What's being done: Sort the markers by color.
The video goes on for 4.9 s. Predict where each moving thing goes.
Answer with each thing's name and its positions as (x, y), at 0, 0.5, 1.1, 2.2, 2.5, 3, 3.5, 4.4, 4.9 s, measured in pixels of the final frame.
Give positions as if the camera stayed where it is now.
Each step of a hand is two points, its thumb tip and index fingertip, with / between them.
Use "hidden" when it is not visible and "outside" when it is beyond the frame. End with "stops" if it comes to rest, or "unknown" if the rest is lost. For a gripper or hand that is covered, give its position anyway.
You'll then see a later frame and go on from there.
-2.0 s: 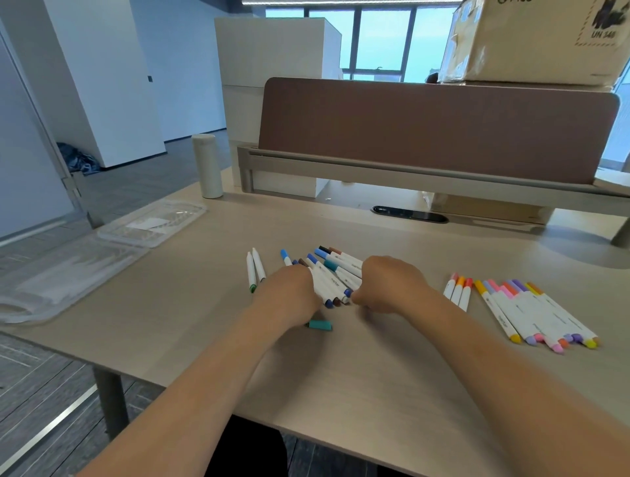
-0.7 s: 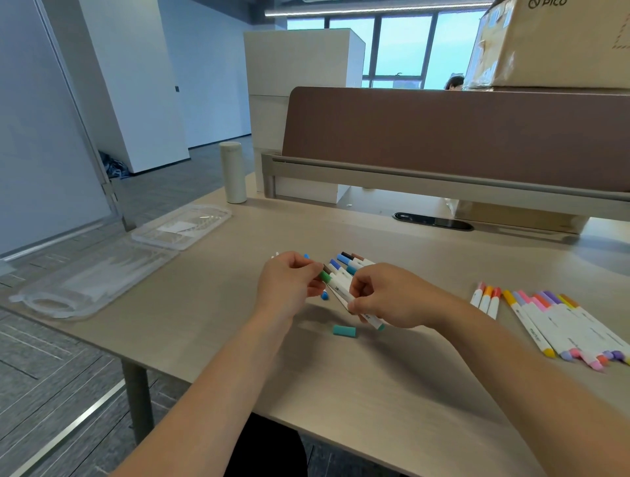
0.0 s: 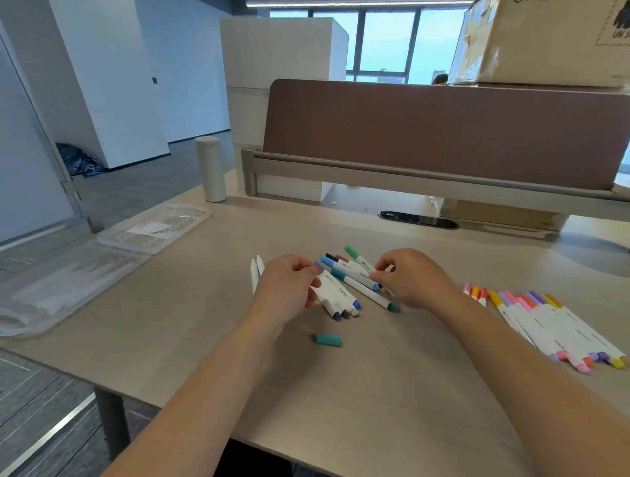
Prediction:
white marker with teal end: (368, 267) (346, 277) hidden hidden hidden hidden hidden hidden hidden
green marker cap: (351, 252) (328, 267) hidden hidden hidden hidden hidden hidden hidden
white marker with gray end: (260, 264) (260, 264) (260, 264) (276, 274) (283, 282) (288, 284) (275, 320) (266, 291) (267, 272)
gray marker cap: hidden hidden (268, 318) (270, 320) (261, 335) (270, 329) (243, 280) (253, 264) (272, 267)
left hand: (307, 268)/(319, 272) (308, 267)/(322, 271) (235, 266)/(250, 268) (268, 318)/(265, 315) (255, 300)/(257, 307) (268, 327)/(262, 322) (236, 273)/(241, 269) (238, 261)/(245, 253) (219, 266)/(229, 267)
right hand: (370, 273)/(372, 274) (353, 279)/(357, 283) (284, 279)/(285, 283) (280, 284)/(290, 284) (280, 285)/(293, 292) (286, 286)/(298, 292) (270, 319)/(282, 323) (260, 286)/(271, 305) (283, 273)/(284, 273)

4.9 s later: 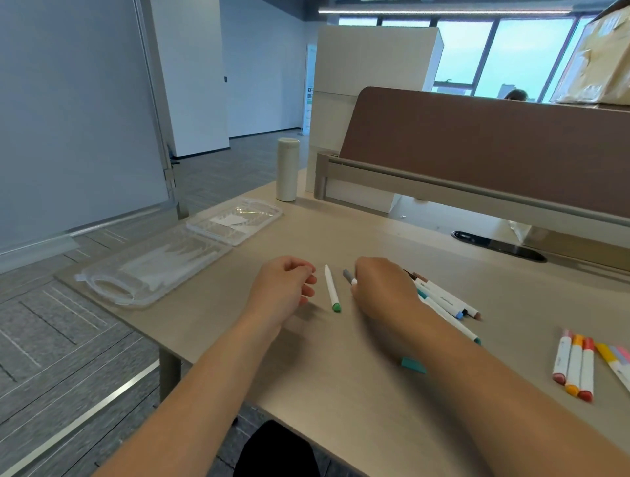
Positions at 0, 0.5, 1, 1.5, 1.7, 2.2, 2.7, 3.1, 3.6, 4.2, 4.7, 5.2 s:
white marker with gray end: (353, 282) (367, 291) (385, 302) stops
white marker with green end: (332, 288) (333, 293) (445, 331) (501, 379) (499, 380) (502, 393) (502, 393) (505, 398) (507, 362) (542, 356) (510, 400) (498, 399)
teal marker cap: (412, 365) (412, 365) (412, 365) (413, 362) (409, 359) (398, 351) (397, 332) (390, 318) (413, 330) (445, 338) (412, 332) (397, 347)
left hand: (304, 268)/(314, 271) (307, 278)/(316, 281) (403, 344)/(403, 339) (417, 356)/(408, 353) (411, 342)/(414, 338) (383, 320)/(395, 317) (388, 326)/(387, 330) (377, 312)/(395, 322) (401, 317)/(405, 325) (433, 319)/(436, 331) (401, 313)/(404, 325) (394, 323)/(396, 334)
right hand: (360, 283)/(361, 284) (330, 298)/(340, 295) (417, 324)/(420, 327) (442, 346)/(444, 346) (445, 350)/(444, 351) (447, 361)/(450, 363) (448, 362)/(449, 362) (453, 375)/(462, 370) (459, 340)/(464, 344) (485, 331)/(478, 329) (455, 373)/(458, 368) (449, 319)/(452, 321)

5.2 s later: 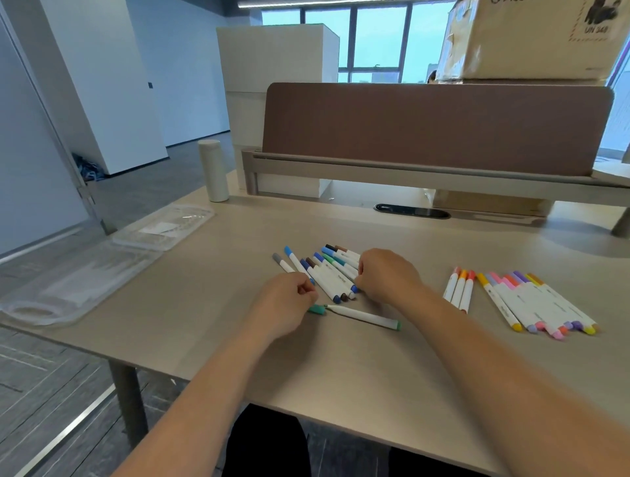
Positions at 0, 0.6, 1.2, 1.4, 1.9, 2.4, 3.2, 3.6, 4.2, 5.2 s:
white marker with teal end: (344, 270) (348, 264) (345, 289) (342, 291) (373, 290) (369, 293) (372, 296) (350, 303) stops
green marker cap: (329, 259) (329, 252) (331, 287) (327, 290) (318, 308) (309, 327) stops
teal marker cap: (317, 309) (318, 312) (318, 312) (318, 312) (318, 312) (318, 312) (314, 292) (313, 284) stops
left hand: (312, 289)/(314, 298) (298, 255)/(302, 264) (317, 271)/(323, 276) (316, 280)/(323, 281) (313, 301)/(313, 309) (308, 298)/(310, 298) (307, 290)/(309, 295) (305, 279)/(310, 282) (305, 283)/(303, 285) (312, 268)/(308, 271)
right hand: (362, 278)/(364, 279) (364, 271)/(371, 276) (339, 290)/(342, 299) (330, 286)/(330, 299) (370, 304)/(379, 303) (356, 297)/(368, 311) (352, 286)/(350, 299) (347, 299)/(345, 314) stops

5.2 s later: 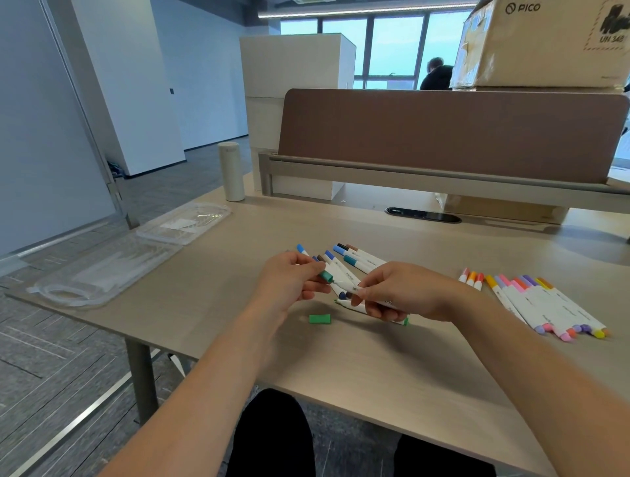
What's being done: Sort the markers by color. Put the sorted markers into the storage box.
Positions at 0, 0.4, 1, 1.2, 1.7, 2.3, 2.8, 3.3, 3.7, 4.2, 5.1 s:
white marker with teal end: (356, 293) (355, 288) (357, 261) (352, 264) (357, 268) (357, 268) (357, 268) hidden hidden hidden hidden
green marker cap: (319, 319) (319, 319) (319, 319) (319, 319) (328, 321) (316, 295) (327, 301) (325, 277) (338, 255) stops
white marker with green end: (364, 310) (364, 310) (364, 310) (364, 310) (364, 310) (360, 302) (352, 305) (344, 282) (355, 266) (351, 272) hidden
teal marker cap: (326, 276) (335, 279) (346, 256) (341, 258) (344, 260) (344, 260) (344, 260) hidden hidden hidden hidden
left hand: (323, 263)/(320, 266) (330, 266)/(327, 272) (314, 257)/(319, 270) (314, 263)/(317, 276) (332, 315)/(322, 311) (317, 294)/(313, 295) (322, 297)/(321, 298) (318, 272)/(318, 276) (311, 257)/(320, 263) (300, 259)/(309, 267) (144, 249)/(147, 251)
right hand: (357, 292)/(354, 306) (354, 285)/(350, 302) (364, 265)/(366, 269) (362, 264)/(363, 269) (356, 296)/(366, 297) (362, 305)/(364, 308) (354, 306)/(356, 308) (346, 284)/(347, 285) (366, 262)/(365, 263) (361, 260)/(362, 265) (201, 248)/(198, 253)

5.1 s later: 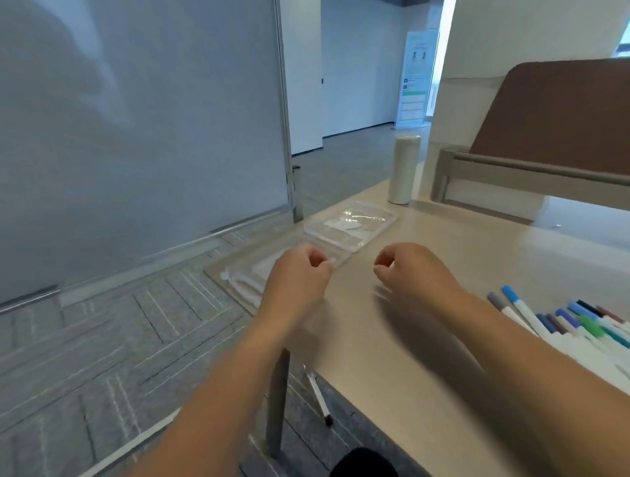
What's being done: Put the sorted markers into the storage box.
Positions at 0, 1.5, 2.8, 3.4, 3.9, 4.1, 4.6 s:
clear plastic storage box: (320, 251) (344, 257) hidden outside outside stops
left hand: (329, 260)/(331, 263) (304, 273)/(307, 278) outside outside unknown
right hand: (382, 268)/(376, 272) (399, 272)/(390, 278) unknown

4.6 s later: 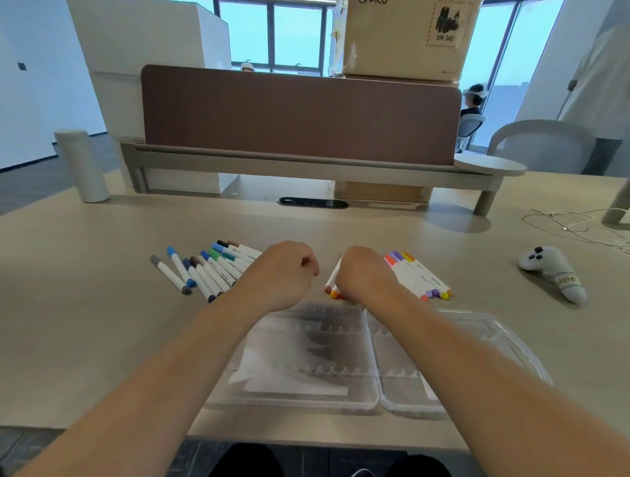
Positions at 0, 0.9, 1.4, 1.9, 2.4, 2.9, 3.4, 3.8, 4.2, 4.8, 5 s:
white marker with red cap: (388, 294) (457, 318) (520, 354) (513, 361) (514, 362) (513, 368) (513, 371) (511, 369) (515, 373) hidden hidden
left hand: (305, 261)/(319, 273) (434, 302)/(432, 294) (484, 343)/(494, 331) (496, 355)/(507, 333) (522, 373)/(516, 339) (536, 396)/(501, 340) (536, 395)/(497, 347) (531, 391)/(486, 357) (529, 383)/(495, 352) (370, 259)/(371, 271) (365, 255)/(369, 265)
right hand: (347, 289)/(351, 285) (460, 324)/(462, 340) (527, 369)/(537, 388) (527, 360)/(528, 366) (510, 352)/(520, 361) (512, 355)/(522, 365) (508, 356)/(522, 367) (503, 359)/(522, 369) (500, 348)/(510, 354) (414, 283)/(421, 287) (421, 274)/(421, 273)

